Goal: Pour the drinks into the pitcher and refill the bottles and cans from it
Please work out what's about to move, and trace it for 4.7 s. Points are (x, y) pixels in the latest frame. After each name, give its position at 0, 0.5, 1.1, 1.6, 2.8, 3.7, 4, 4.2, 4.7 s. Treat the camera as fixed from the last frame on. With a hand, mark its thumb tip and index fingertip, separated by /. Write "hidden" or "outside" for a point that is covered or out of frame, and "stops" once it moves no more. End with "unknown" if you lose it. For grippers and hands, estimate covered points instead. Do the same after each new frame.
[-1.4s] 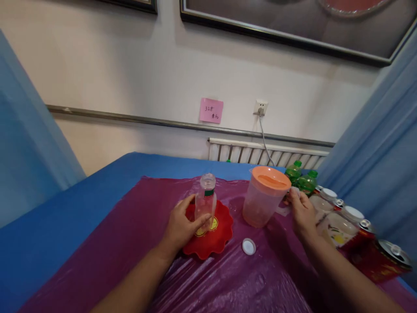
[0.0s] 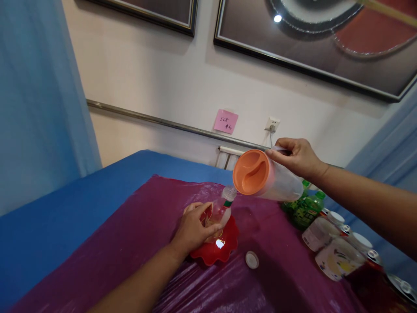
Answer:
translucent plastic pitcher: (275, 180) (277, 177) (278, 176) (279, 173) (282, 173) stops
right hand: (266, 153)/(285, 158) (264, 151)/(286, 156) (262, 150)/(284, 155) (263, 148)/(286, 152) (265, 146)/(291, 150) stops

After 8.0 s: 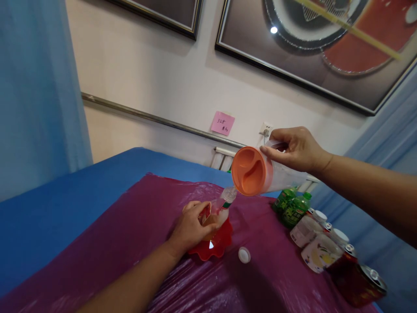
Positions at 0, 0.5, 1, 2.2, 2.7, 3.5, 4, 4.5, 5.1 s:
translucent plastic pitcher: (276, 173) (276, 173) (275, 173) (271, 176) (271, 175) (268, 177) (267, 176) (260, 192) (269, 205)
orange pitcher lid: (249, 171) (249, 171) (248, 172) (244, 178) (243, 178) (243, 180) (243, 179) (262, 166) (275, 185)
left hand: (216, 226)/(212, 205) (216, 226)/(212, 205) (217, 226)/(212, 207) (217, 226)/(213, 206) (218, 225)/(212, 206) (217, 226)/(212, 205) (217, 226)/(212, 207) (215, 220)/(209, 201) (217, 217)/(210, 199)
right hand: (261, 150)/(281, 153) (262, 150)/(282, 153) (260, 151)/(281, 154) (257, 160)/(273, 161) (255, 160)/(275, 161) (255, 165)/(272, 165) (255, 165)/(271, 165) (285, 165)/(287, 179) (293, 195)/(288, 205)

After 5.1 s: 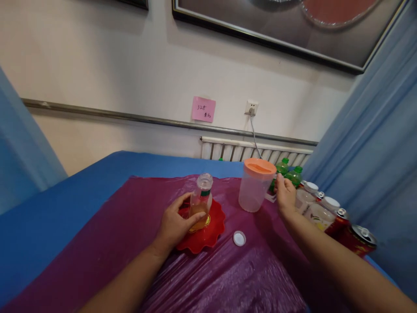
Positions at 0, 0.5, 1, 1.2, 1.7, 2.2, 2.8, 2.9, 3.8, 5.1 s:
clear plastic bottle with green neck band: (201, 204) (197, 201) (200, 206) (201, 207) (203, 211) (205, 213) (204, 213) (204, 213) (206, 216) (211, 208)
white bottle cap: (239, 238) (239, 238) (238, 208) (226, 175) (217, 188) (218, 187) (217, 189) (217, 189) (221, 192) (218, 184)
left hand: (202, 212)/(193, 195) (202, 208)/(191, 192) (202, 213)/(193, 195) (202, 216)/(194, 197) (204, 223)/(200, 201) (206, 225)/(201, 201) (206, 226)/(201, 201) (206, 226)/(201, 201) (206, 227)/(203, 203) (204, 219)/(199, 194)
right hand: (279, 174)/(276, 185) (252, 223)/(248, 212) (239, 209)/(232, 200) (229, 177)/(230, 175) (218, 193)/(219, 182) (222, 192)/(215, 181) (221, 194)/(216, 182) (221, 194)/(217, 182) (214, 199)/(219, 180) (206, 201)/(212, 188)

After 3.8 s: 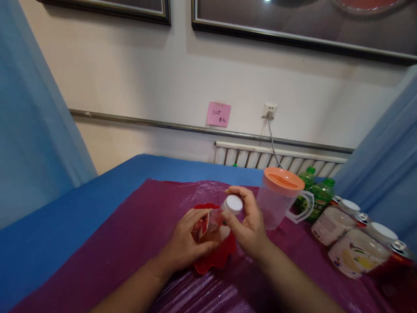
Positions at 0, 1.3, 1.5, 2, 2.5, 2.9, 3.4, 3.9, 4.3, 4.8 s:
clear plastic bottle with green neck band: (217, 227) (223, 220) (263, 228) (405, 292) (409, 291) outside stops
white bottle cap: (233, 204) (232, 193) (284, 198) outside outside outside stops
left hand: (215, 242)/(214, 213) (214, 232)/(210, 202) (212, 225)/(209, 201) (213, 217)/(210, 201) (210, 216)/(209, 203) (199, 205)/(197, 195) (156, 173)/(153, 170) unknown
right hand: (225, 212)/(232, 190) (216, 213)/(224, 198) (258, 214)/(264, 201) (397, 262)/(416, 261) outside outside outside outside (294, 193)/(368, 152) (271, 184)/(306, 150)

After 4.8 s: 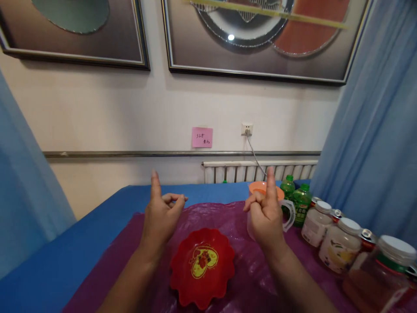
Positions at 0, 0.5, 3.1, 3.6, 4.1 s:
translucent plastic pitcher: (255, 217) (255, 217) (255, 217) (268, 214) (279, 219)
orange pitcher lid: (264, 190) (264, 190) (264, 190) (270, 191) (283, 194)
right hand: (255, 205)/(275, 172) (255, 202)/(270, 170) outside (289, 202)/(290, 210) (308, 207)/(307, 221)

